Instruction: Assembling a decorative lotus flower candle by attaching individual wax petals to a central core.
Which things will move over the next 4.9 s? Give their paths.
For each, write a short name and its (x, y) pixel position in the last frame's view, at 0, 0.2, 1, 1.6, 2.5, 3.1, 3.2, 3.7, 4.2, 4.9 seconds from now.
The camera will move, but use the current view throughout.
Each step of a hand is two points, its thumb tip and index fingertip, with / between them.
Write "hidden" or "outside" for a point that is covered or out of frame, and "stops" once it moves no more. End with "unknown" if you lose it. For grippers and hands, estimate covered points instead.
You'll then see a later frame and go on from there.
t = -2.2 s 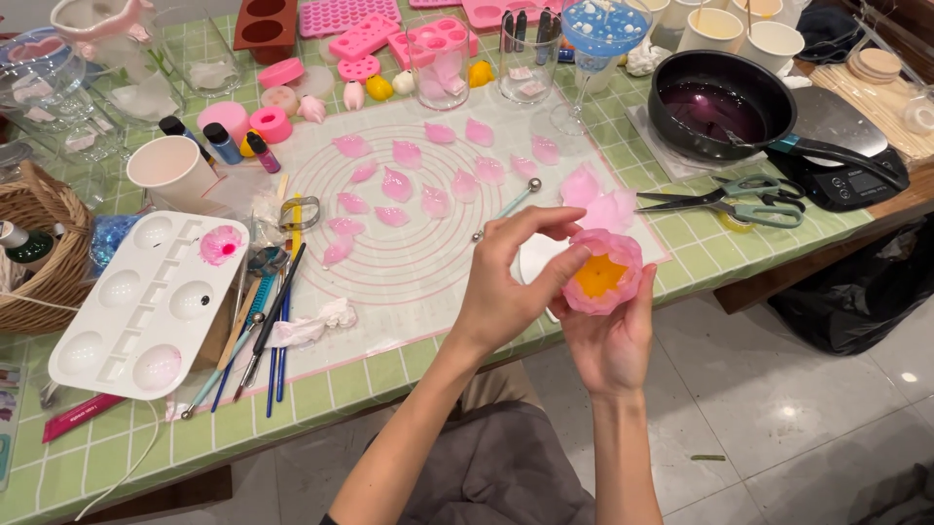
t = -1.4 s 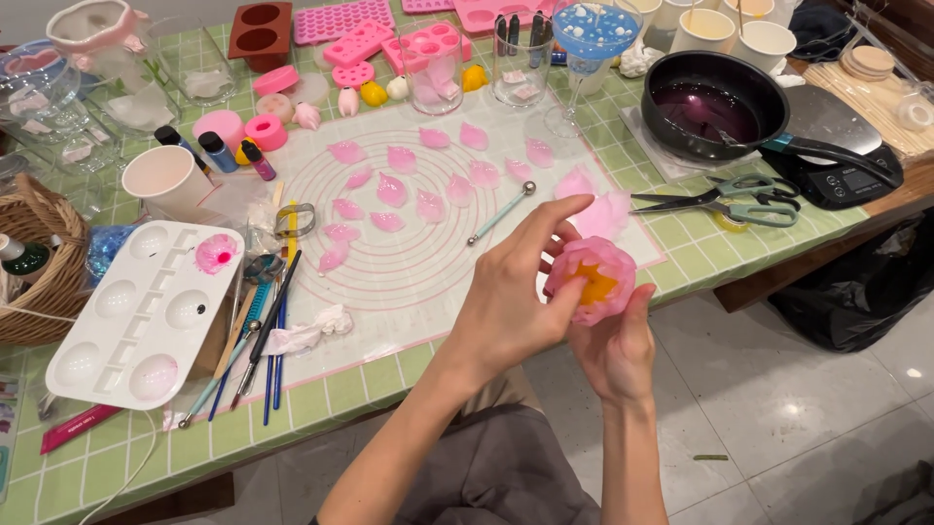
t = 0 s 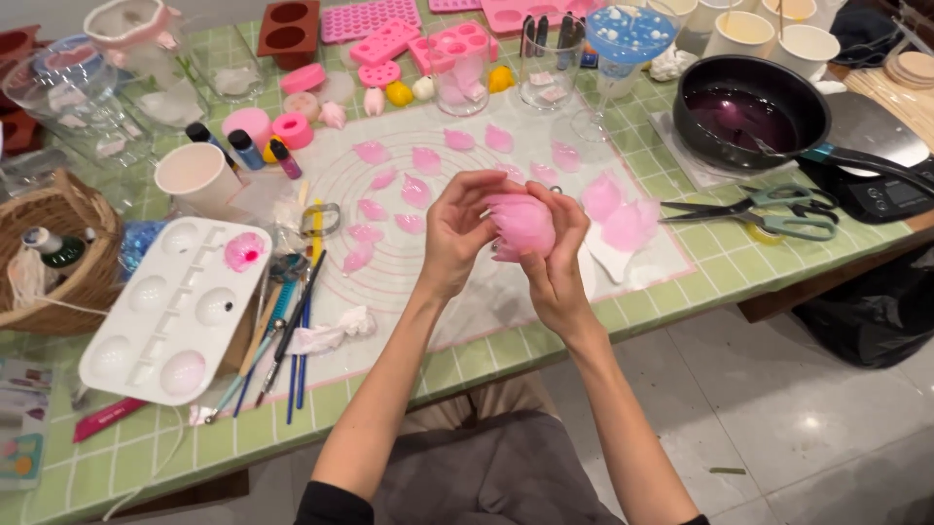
left hand: (506, 220)/(500, 174) (499, 220)/(503, 190) (498, 221)/(503, 199) stops
right hand: (526, 248)/(551, 193) (517, 246)/(532, 199) (514, 249)/(539, 205) (516, 254)/(538, 209) (516, 261)/(546, 205) (507, 268)/(530, 211) (507, 267)/(530, 211) (506, 270)/(536, 212) (505, 270)/(535, 218) (507, 268)/(529, 220)

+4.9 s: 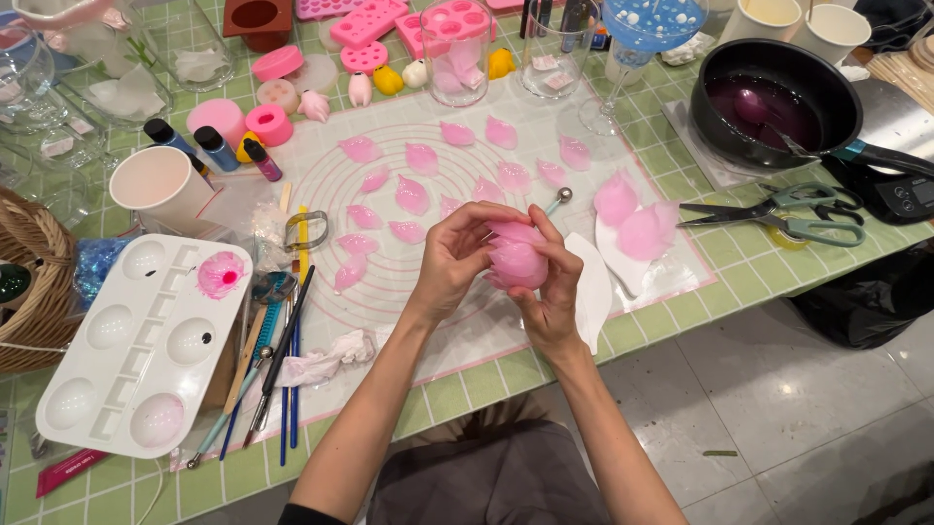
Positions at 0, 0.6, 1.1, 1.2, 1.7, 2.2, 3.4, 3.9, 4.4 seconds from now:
pink wax lotus flower with yellow core: (517, 255) (516, 256) (518, 256) (518, 257) (519, 255) (574, 243) (577, 250) (568, 270) (567, 277)
left hand: (503, 255)/(510, 219) (501, 256)/(509, 219) (504, 257)/(511, 220) (505, 257)/(511, 219) (503, 258)/(514, 219) (506, 254)/(509, 197) (453, 190)/(468, 182) (553, 237)/(550, 221) (559, 237)/(558, 232)
right hand: (517, 297)/(539, 240) (514, 298)/(543, 242) (518, 296)/(549, 242) (518, 295)/(548, 244) (520, 294)/(552, 244) (631, 239)/(574, 209) (589, 234)/(557, 213) (596, 249)/(553, 240) (592, 252)/(550, 243)

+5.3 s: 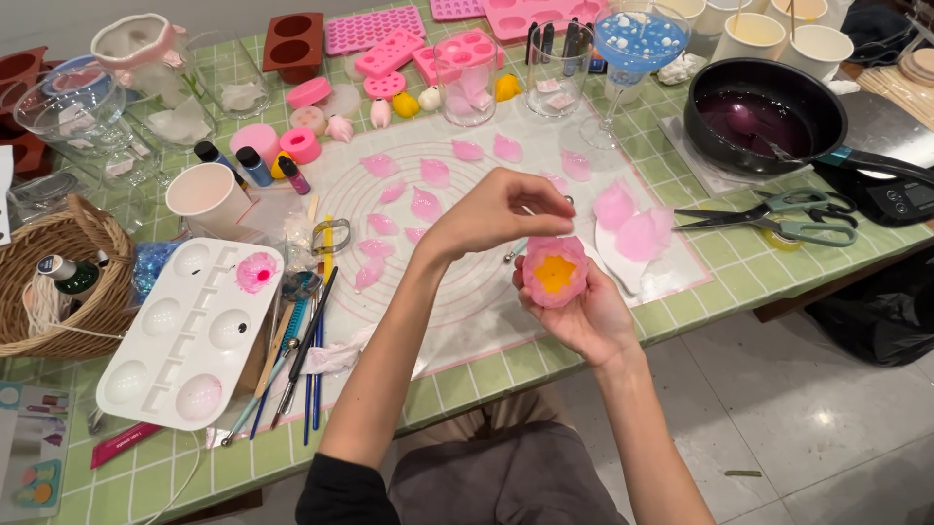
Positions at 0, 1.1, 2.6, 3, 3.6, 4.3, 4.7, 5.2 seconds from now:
pink wax lotus flower with yellow core: (555, 271) (594, 240) (584, 265) (585, 261) (579, 256) (576, 256) (574, 252) (576, 231)
left hand: (560, 220)/(566, 211) (565, 185)/(574, 182) (598, 312)/(565, 208) (596, 306)/(573, 210) (590, 304)/(570, 208) (589, 304)/(566, 204) (586, 301)/(550, 189) (585, 281)/(556, 170)
right hand: (575, 250)/(535, 242) (606, 233)/(572, 216) (629, 275)/(615, 225) (618, 266)/(607, 219) (624, 260)/(602, 214) (625, 254)/(605, 221) (623, 251)/(607, 221) (627, 229)/(605, 197)

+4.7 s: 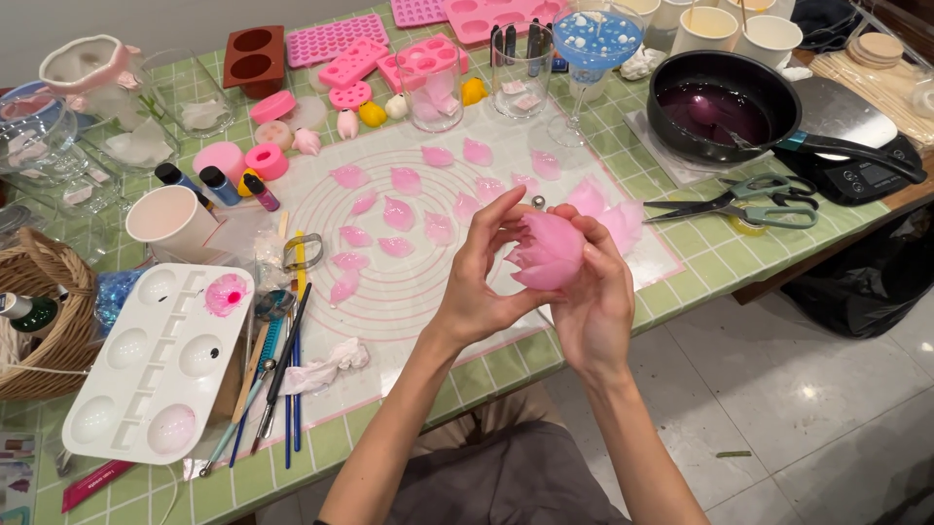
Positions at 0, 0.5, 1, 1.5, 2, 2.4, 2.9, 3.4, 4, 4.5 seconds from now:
pink wax lotus flower with yellow core: (546, 251) (548, 229) (537, 206) (526, 204) (571, 213) (551, 215) (539, 231) (532, 239) (533, 266) (517, 270)
left hand: (562, 299)/(518, 190) (560, 279)/(523, 170) (553, 260)/(513, 149) (547, 253)/(495, 153) (567, 270)/(511, 192) (564, 264)/(509, 178) (486, 203)/(496, 181) (499, 210)/(507, 205) (502, 217)/(507, 208) (502, 233)/(506, 225)
right hand: (594, 247)/(576, 218) (597, 224)/(574, 194) (583, 210)/(562, 177) (576, 204)/(563, 169) (581, 207)/(551, 182) (562, 208)/(529, 194) (558, 211)/(512, 210) (553, 217)/(511, 220) (561, 216)/(505, 239) (540, 230)/(501, 246)

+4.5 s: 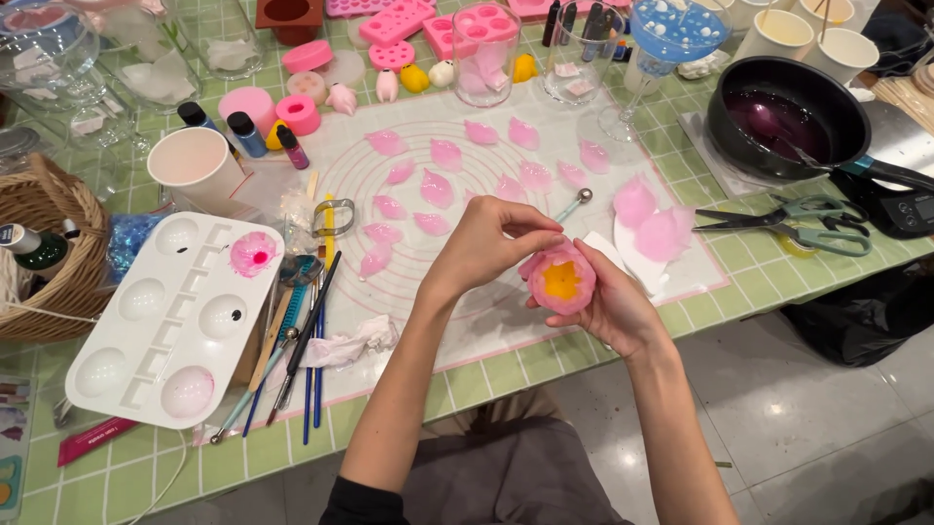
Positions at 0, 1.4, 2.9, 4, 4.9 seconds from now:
pink wax lotus flower with yellow core: (560, 279) (567, 275) (572, 261) (563, 277) (601, 257)
left hand: (555, 239)/(558, 231) (558, 229)/(562, 225) (553, 216)/(563, 204) (565, 242)/(564, 233) (529, 208)/(535, 188)
right hand: (589, 240)/(543, 250) (591, 245)/(548, 249) (601, 236)/(554, 232) (586, 249)/(550, 248) (622, 247)/(589, 230)

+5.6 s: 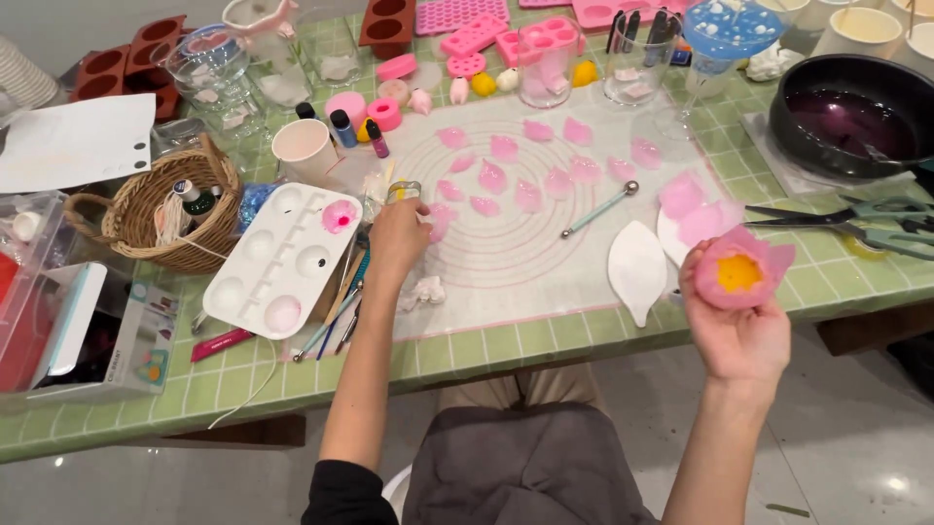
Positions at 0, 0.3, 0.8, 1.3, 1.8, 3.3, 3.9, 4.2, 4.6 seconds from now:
pink wax lotus flower with yellow core: (740, 270) (722, 288) (709, 302) (700, 301) (689, 285) (700, 271) (727, 231) (710, 248) (710, 254)
left hand: (424, 226)/(423, 217) (435, 238)/(423, 217) (675, 325)/(650, 269) (712, 323)/(700, 299) (697, 301)/(684, 285) (706, 292)/(689, 268) (561, 220)/(548, 202) (434, 224)/(426, 218) (445, 229)/(431, 226)
right hand: (762, 273)/(740, 237) (761, 288)/(732, 250) (770, 323)/(745, 282) (750, 332)/(735, 285) (728, 302)/(723, 278) (728, 303)/(734, 263) (755, 218)/(726, 197) (718, 226)/(689, 211) (731, 235)/(687, 218)

